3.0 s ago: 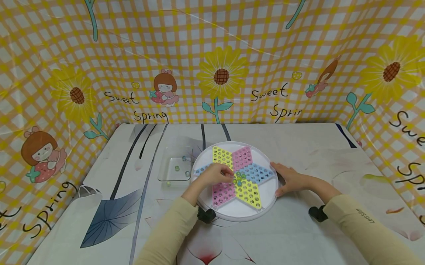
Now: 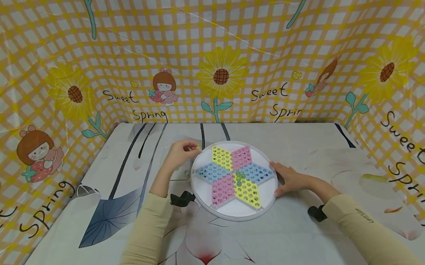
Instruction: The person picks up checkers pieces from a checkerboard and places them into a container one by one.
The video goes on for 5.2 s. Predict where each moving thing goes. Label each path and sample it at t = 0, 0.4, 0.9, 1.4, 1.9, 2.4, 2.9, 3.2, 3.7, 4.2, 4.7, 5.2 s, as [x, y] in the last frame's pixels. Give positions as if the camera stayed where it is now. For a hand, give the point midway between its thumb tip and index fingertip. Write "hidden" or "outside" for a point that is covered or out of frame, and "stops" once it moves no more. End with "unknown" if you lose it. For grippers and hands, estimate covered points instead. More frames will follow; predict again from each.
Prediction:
yellow glass marble: [199, 149] [188, 146] [178, 149] [187, 159] stops
left hand: [212, 149] [201, 147] [190, 150] [186, 154] [198, 152] [227, 160] [245, 167] [249, 171] [248, 173] [247, 175] stops

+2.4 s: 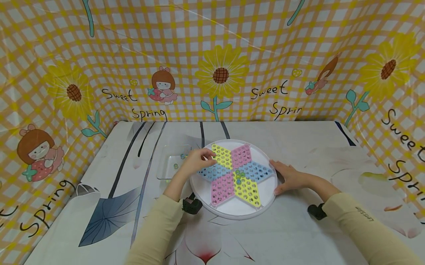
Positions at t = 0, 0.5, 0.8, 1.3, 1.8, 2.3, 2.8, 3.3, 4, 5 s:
yellow-green glass marble: [235, 179] hidden hidden hidden [235, 174] [234, 175] [233, 174] [227, 167] [216, 157] [185, 147]
left hand: [227, 159] [244, 166] [248, 169] [248, 171] [247, 174] [246, 175] [244, 174] [240, 168] [230, 158] [198, 148]

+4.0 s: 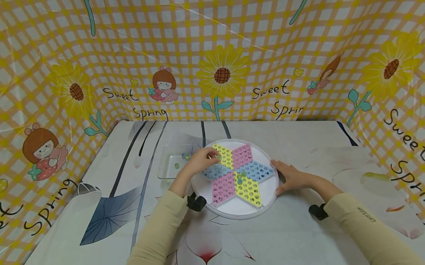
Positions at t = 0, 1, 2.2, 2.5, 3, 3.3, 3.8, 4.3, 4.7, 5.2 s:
yellow-green glass marble: [218, 157] [186, 146] [180, 161] stops
left hand: [231, 158] [199, 148] [180, 153] [180, 152] [186, 148] [195, 147] [224, 155] [243, 169] [249, 177] [249, 176]

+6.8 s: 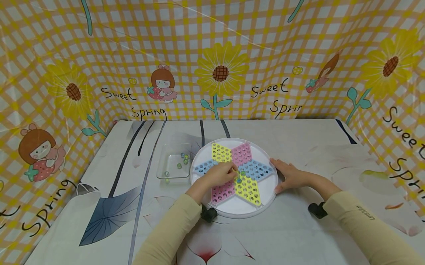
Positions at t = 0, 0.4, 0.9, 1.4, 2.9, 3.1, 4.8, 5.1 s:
yellow glass marble: [237, 172] [236, 167] [227, 156] [219, 151] [172, 146] [168, 148] hidden hidden
left hand: [248, 172] [247, 168] [239, 158] [230, 151] [185, 146] [182, 148] [205, 157] [219, 159]

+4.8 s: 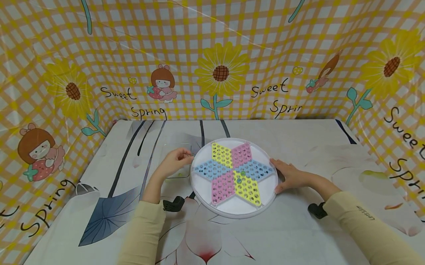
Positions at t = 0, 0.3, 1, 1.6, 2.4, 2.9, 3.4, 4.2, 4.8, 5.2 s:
blue glass marble: [238, 180] [238, 180] [238, 180] [238, 180] [239, 180] [239, 180] [238, 178] [226, 162] [210, 154] [200, 150]
left hand: [205, 157] [219, 159] [243, 167] [250, 176] [250, 181] [249, 181] [248, 181] [236, 164] [221, 156] [212, 152]

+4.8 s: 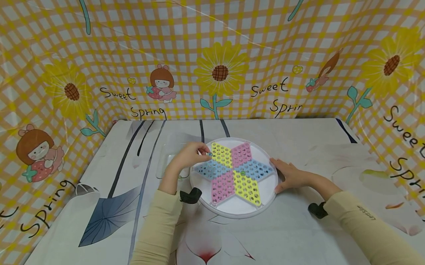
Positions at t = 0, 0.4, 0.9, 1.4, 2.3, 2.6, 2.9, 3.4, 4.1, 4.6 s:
blue glass marble: [210, 154] [200, 150] [187, 150] [173, 150] [176, 168] stops
left hand: [221, 156] [212, 152] [199, 151] [186, 152] [185, 150] [200, 147] [217, 151] [242, 161] [254, 173] [254, 174]

